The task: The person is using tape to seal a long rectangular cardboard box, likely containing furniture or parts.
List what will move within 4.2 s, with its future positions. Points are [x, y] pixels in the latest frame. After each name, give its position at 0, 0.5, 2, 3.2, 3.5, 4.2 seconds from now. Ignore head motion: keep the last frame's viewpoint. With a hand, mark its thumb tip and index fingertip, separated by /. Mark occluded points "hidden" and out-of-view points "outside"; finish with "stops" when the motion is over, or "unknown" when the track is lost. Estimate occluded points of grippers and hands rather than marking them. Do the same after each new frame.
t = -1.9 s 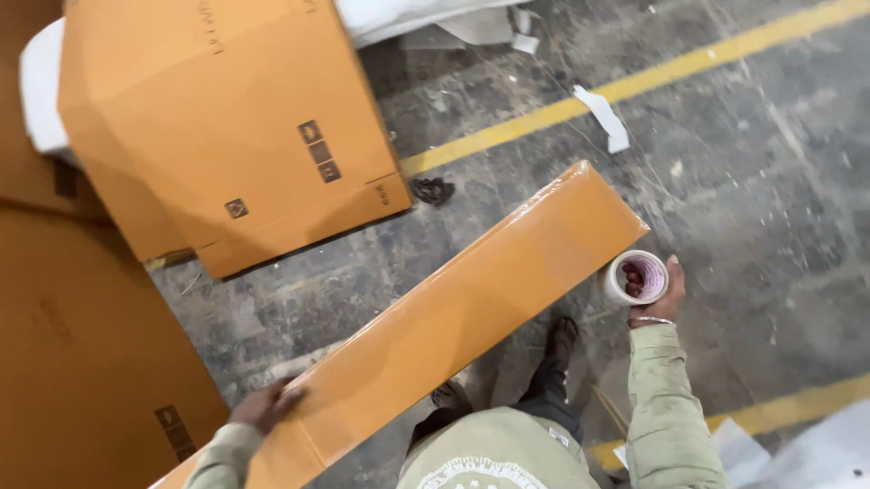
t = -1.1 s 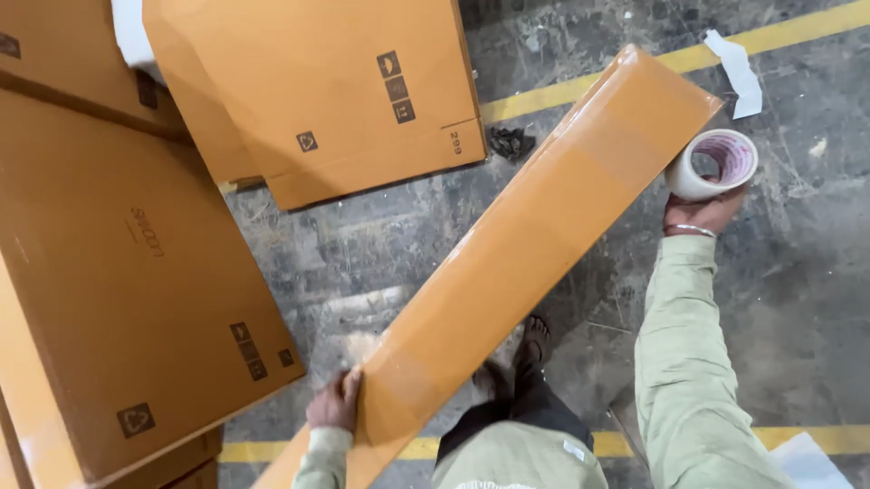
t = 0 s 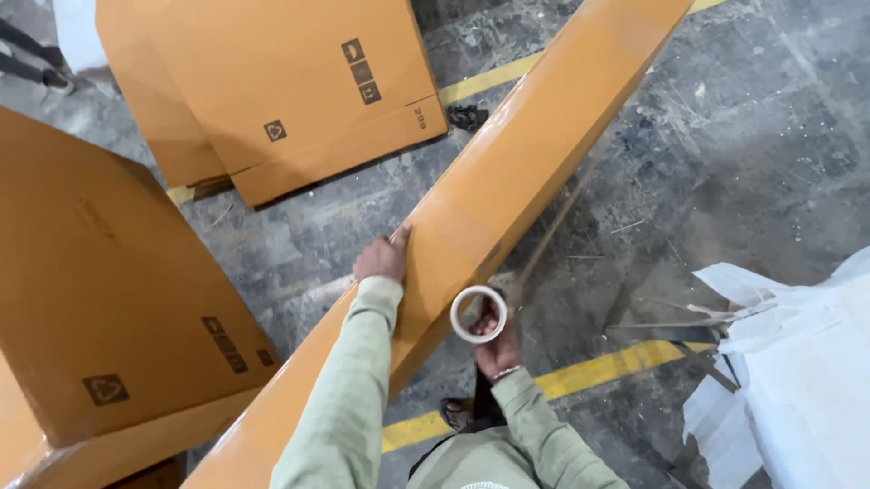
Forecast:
long taped orange cardboard box: [442, 251] [414, 247] [385, 268] [432, 318] [440, 343] [436, 361]
roll of clear tape: [478, 314] [488, 313] [493, 242] outside outside outside
left hand: [406, 226]/[389, 248] [303, 357]/[303, 345] [372, 413]/[388, 365] [391, 378]/[410, 342] [364, 439]/[383, 415] outside
right hand: [510, 311]/[494, 307] [517, 306]/[491, 303] [514, 258]/[507, 238] outside outside outside

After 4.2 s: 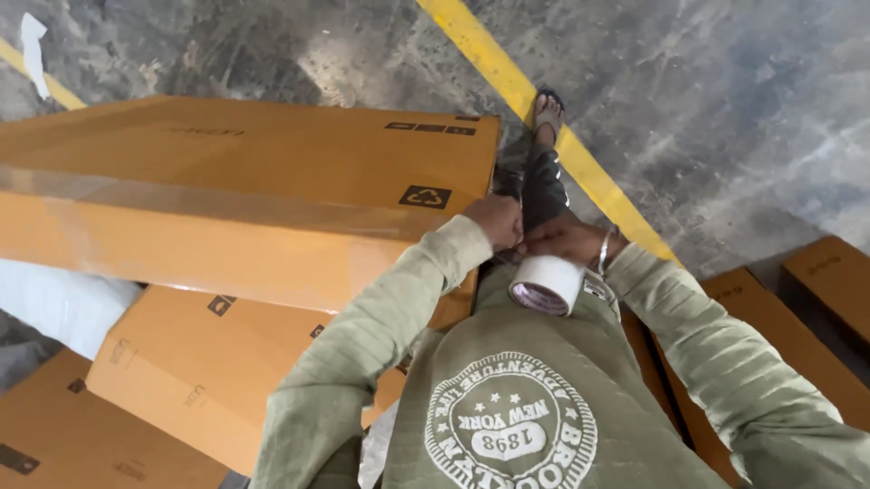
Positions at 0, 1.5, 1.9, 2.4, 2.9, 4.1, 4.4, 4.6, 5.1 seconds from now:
long taped orange cardboard box: [204, 204] [203, 252] [170, 271] [181, 256] [289, 235] [253, 236] [204, 250] [157, 251] [151, 249]
roll of clear tape: [545, 285] [493, 299] [507, 279] [457, 228] [429, 220] [222, 190] [227, 180] [298, 206] [100, 201]
left hand: [516, 235]/[515, 234] [465, 235]/[443, 231] [455, 230]/[446, 227] [292, 265]/[242, 288] [279, 278]/[293, 294] [277, 286]/[290, 303] [269, 298]/[277, 313] [269, 297]/[277, 309] [252, 307]/[267, 303]
right hand: [532, 253]/[526, 255] [490, 285]/[497, 273] [508, 261]/[510, 243] [465, 238]/[449, 219] [448, 229]/[428, 217] [214, 190]/[196, 180] [225, 175]/[188, 151] [287, 206]/[279, 196] [106, 202]/[79, 196]

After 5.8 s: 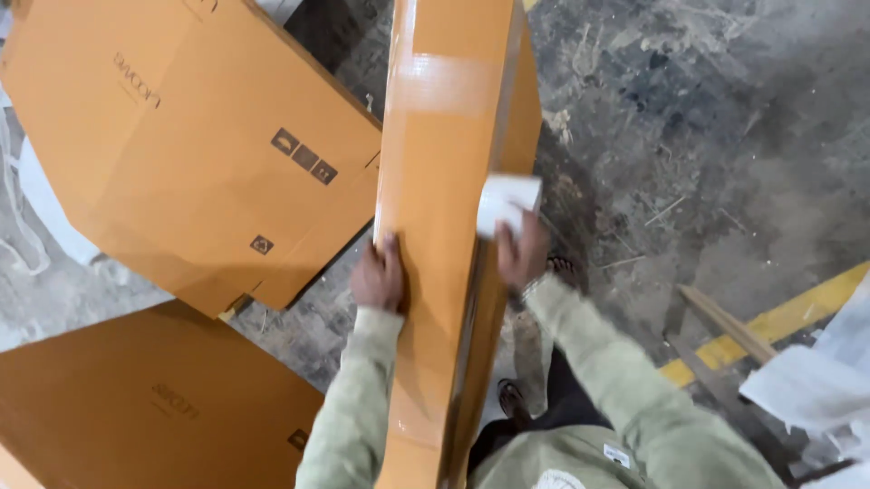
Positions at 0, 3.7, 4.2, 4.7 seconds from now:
long taped orange cardboard box: [442, 272] outside outside outside
roll of clear tape: [508, 206] outside outside outside
right hand: [503, 221]/[508, 202] outside outside outside

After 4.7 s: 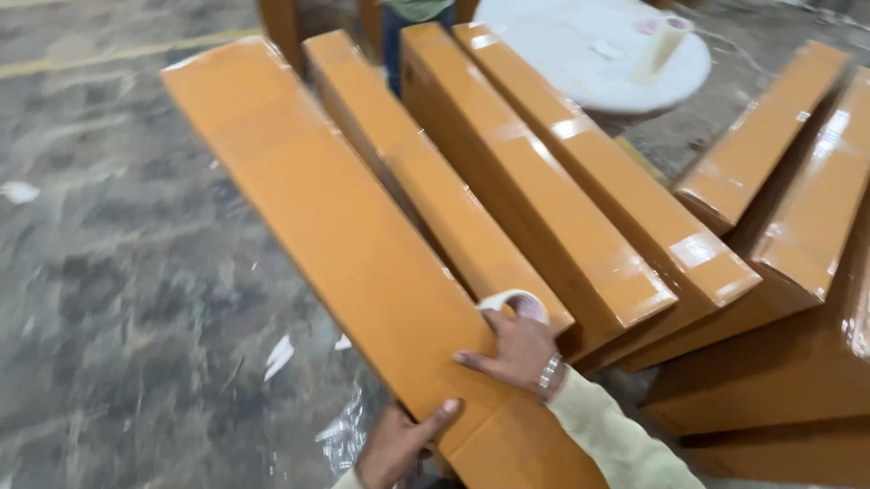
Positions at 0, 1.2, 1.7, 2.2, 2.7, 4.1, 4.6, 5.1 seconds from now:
long taped orange cardboard box: [415, 319] [310, 169] [338, 221] [338, 221] hidden hidden hidden hidden
roll of clear tape: [514, 311] hidden hidden outside outside outside [847, 372] outside
left hand: [454, 409]/[451, 405] [362, 253]/[352, 232] outside/[521, 483] outside outside outside outside/[849, 367] outside

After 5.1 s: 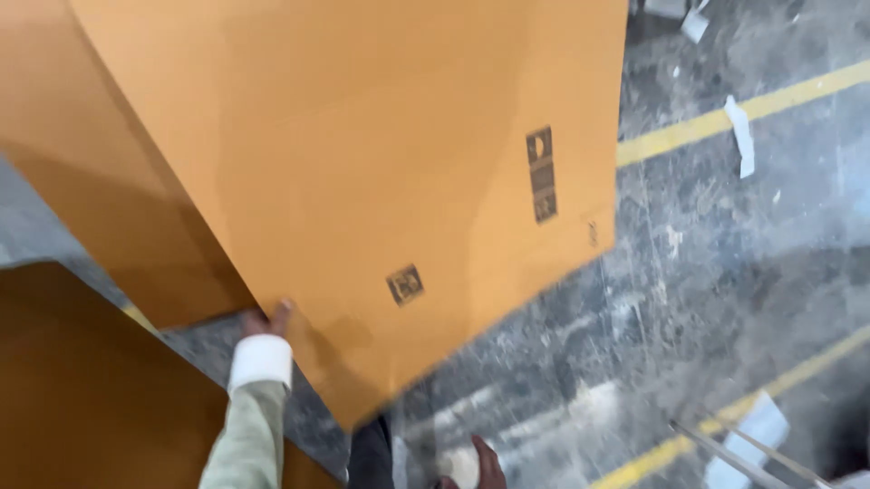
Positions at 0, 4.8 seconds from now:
roll of clear tape: [261, 364] outside
unsealed orange cardboard carton: [381, 163] outside
left hand: [286, 301]/[265, 287] outside

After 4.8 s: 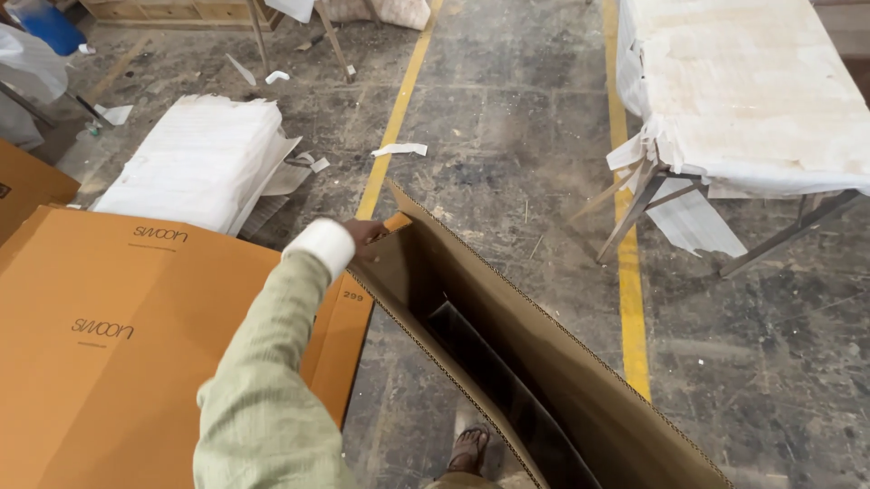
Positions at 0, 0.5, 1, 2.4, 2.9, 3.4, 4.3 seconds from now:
roll of clear tape: [321, 247] [405, 261] [496, 319] outside outside [590, 460] [544, 411]
unsealed orange cardboard carton: [523, 367] [514, 389] outside outside outside outside outside
left hand: [375, 255]/[385, 225] [448, 283]/[448, 266] [543, 401]/[545, 387] outside outside outside [610, 484]/[606, 445]

